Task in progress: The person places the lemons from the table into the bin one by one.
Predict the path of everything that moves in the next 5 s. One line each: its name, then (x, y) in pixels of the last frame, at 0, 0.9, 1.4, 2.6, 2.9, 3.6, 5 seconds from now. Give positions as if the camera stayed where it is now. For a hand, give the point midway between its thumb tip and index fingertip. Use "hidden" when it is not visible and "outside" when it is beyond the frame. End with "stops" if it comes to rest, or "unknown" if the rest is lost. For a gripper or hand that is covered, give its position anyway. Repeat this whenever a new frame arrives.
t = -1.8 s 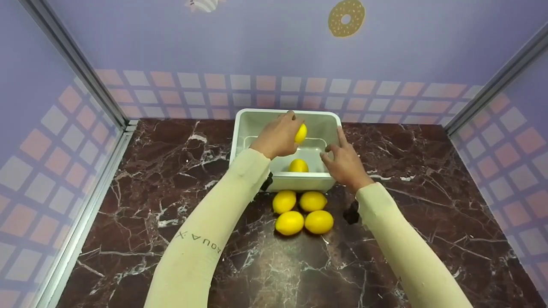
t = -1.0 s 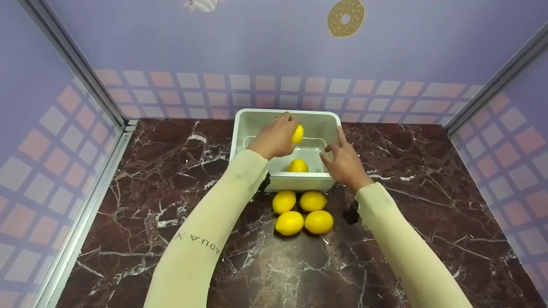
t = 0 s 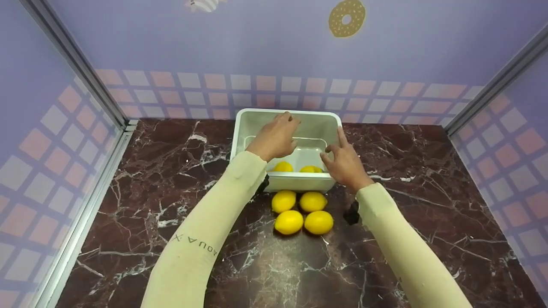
left hand: (296, 129) (298, 134) (299, 139) (304, 144) (304, 145) (304, 150) (304, 160)

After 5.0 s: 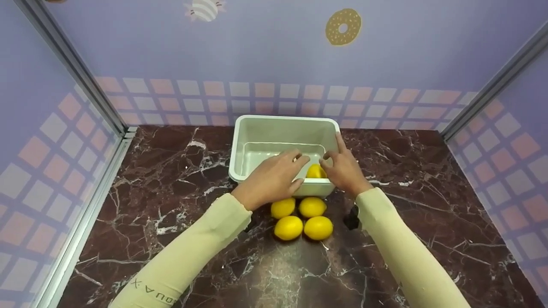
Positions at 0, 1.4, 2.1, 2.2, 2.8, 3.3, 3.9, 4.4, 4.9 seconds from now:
left hand: (303, 166) (302, 177) (301, 178) (301, 178) (300, 180) (298, 183) (296, 189) (298, 194) (297, 197)

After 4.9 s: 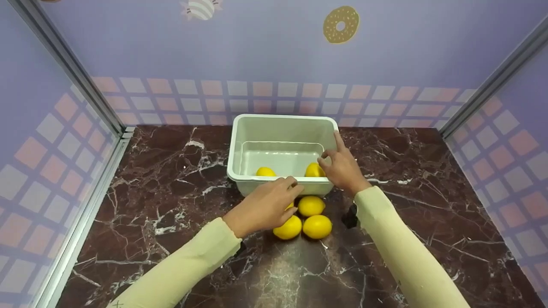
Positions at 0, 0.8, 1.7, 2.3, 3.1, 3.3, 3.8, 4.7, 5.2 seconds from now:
left hand: (295, 196) (296, 201) (296, 207) (297, 210) (296, 212) (296, 213) (296, 219) stops

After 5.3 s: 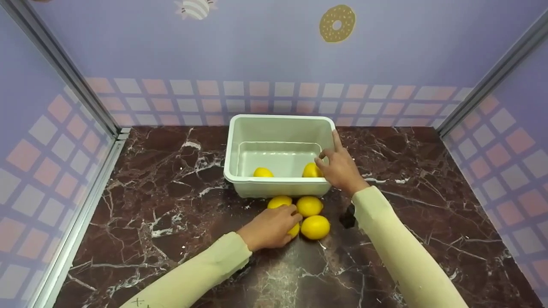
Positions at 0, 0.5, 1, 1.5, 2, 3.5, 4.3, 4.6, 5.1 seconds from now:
yellow lemon: (288, 228) (289, 231) (289, 235) (287, 236) (288, 236) (290, 224) (291, 220) stops

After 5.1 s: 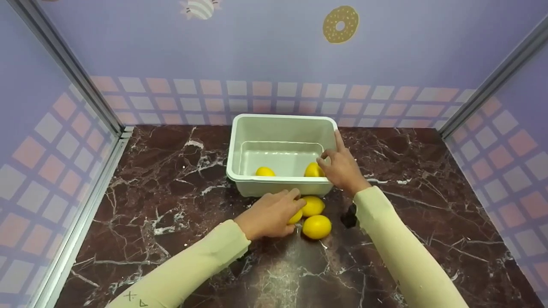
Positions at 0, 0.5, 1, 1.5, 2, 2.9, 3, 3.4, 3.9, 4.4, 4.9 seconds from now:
yellow lemon: (292, 215) (292, 213) (292, 212) (292, 210) (292, 208) (293, 203) (293, 203) (294, 200) (295, 197) (296, 194) (296, 190)
left hand: (295, 213) (295, 211) (295, 210) (296, 208) (296, 207) (299, 202) (299, 201) (298, 200) (298, 198) (298, 194) (300, 190)

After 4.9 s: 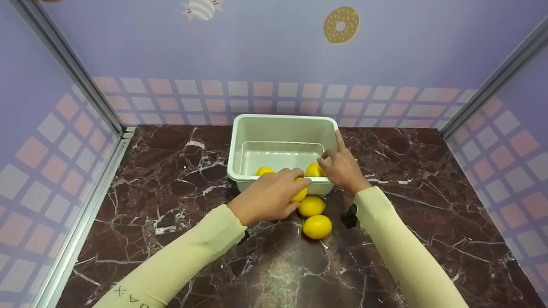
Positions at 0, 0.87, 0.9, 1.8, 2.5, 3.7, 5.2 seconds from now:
yellow lemon: (296, 190) (297, 183) (297, 183) (295, 175) (296, 170) (298, 163) (295, 150)
left hand: (300, 190) (299, 184) (299, 184) (299, 175) (300, 171) (302, 162) (300, 149)

